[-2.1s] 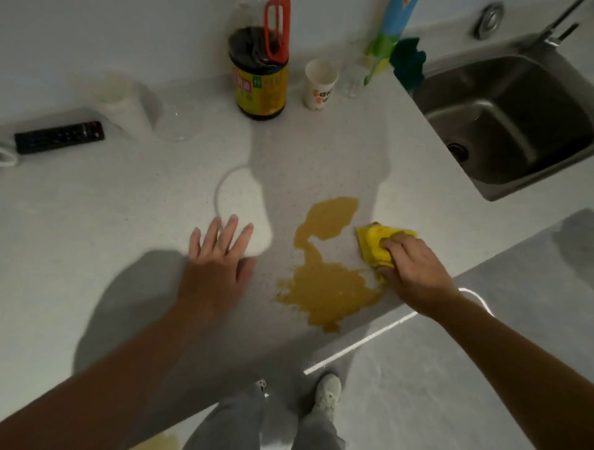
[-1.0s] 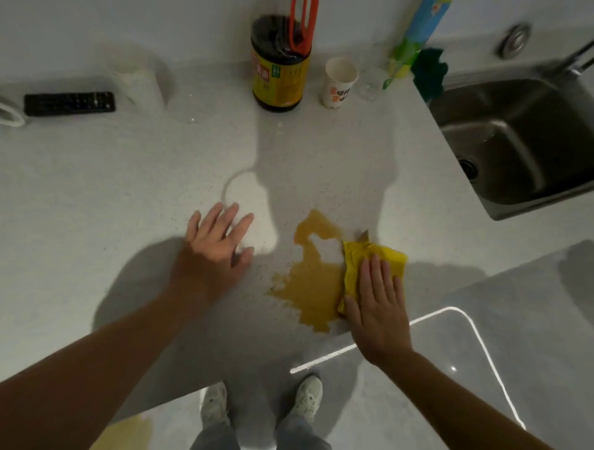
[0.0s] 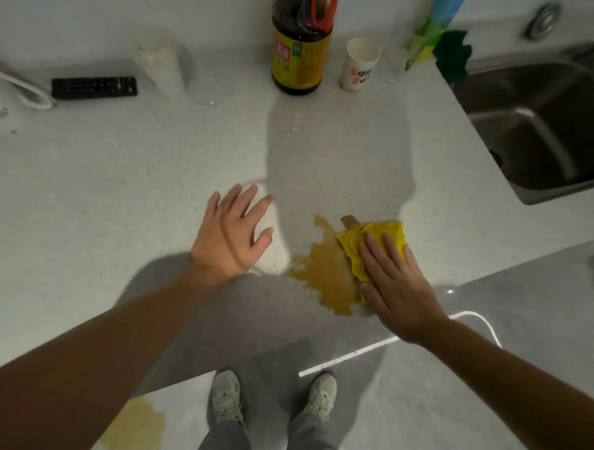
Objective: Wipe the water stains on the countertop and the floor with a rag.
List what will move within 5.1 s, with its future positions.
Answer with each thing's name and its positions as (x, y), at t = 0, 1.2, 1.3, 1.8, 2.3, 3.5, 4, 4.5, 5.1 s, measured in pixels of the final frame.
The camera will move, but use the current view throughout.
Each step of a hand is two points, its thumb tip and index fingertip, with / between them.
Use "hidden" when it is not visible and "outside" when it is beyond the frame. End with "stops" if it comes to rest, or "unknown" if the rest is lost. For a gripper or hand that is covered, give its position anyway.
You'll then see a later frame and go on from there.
yellow rag: (373, 253) (320, 270) (314, 265) (296, 214) (319, 245) (159, 295) (68, 199) (79, 380) outside
left hand: (268, 232)/(264, 200) (212, 254)/(210, 219) (213, 254)/(210, 219) (213, 254)/(209, 220) (185, 255)/(190, 239) outside outside outside outside
right hand: (363, 282)/(365, 246) (287, 296)/(306, 258) (293, 284)/(306, 250) (280, 231)/(285, 200) (299, 260)/(315, 231) (143, 324)/(147, 279) (36, 224)/(53, 188) (70, 385)/(96, 362) outside

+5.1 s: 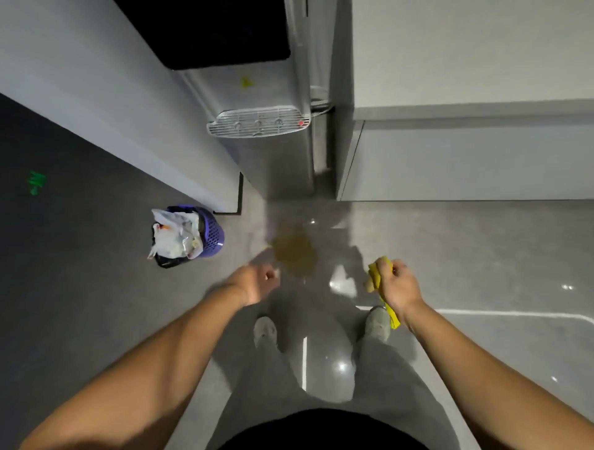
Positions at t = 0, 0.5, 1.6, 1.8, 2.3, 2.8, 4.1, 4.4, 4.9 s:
yellow rag: (382, 288) (308, 284) (317, 256) (316, 264) (311, 243) (307, 260) (291, 225) (282, 232) (284, 255)
left hand: (277, 280)/(273, 287) (240, 280)/(238, 283) (265, 272)/(258, 249) (266, 272)/(258, 250) (265, 272)/(259, 250) (266, 272)/(259, 250) (265, 273)/(259, 250) (265, 272)/(259, 250) (257, 275)/(245, 255)
right hand: (380, 259)/(379, 277) (296, 282)/(304, 276) (311, 258)/(320, 246) (310, 268)/(317, 255) (302, 243)/(314, 234) (299, 265)/(309, 254) (285, 229)/(289, 214) (281, 240)/(276, 225) (276, 259)/(284, 245)

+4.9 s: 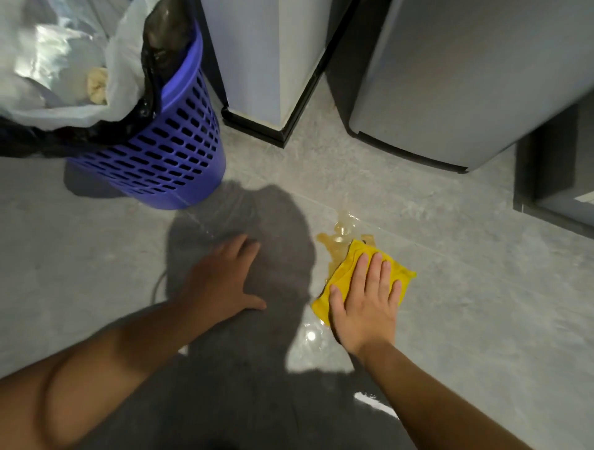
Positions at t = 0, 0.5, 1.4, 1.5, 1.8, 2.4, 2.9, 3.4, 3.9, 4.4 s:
yellow rag: (360, 283) (350, 272) (341, 253) (334, 264) (345, 230) (368, 324) (361, 259) (417, 368) outside hidden
left hand: (268, 308)/(256, 242) (330, 309)/(330, 287) (343, 287)/(346, 236) (334, 300)/(336, 248) (346, 272)/(352, 211) (359, 372)/(382, 315) (356, 302)/(375, 252) (412, 406)/(434, 367) (532, 424)/outside unknown
right hand: (337, 286)/(366, 259) (374, 300)/(410, 266) (402, 363)/(452, 297) (423, 375)/(479, 308) (444, 404)/(504, 333) (448, 404)/(504, 334) (449, 403)/(502, 336) (485, 403)/(509, 376) outside unknown

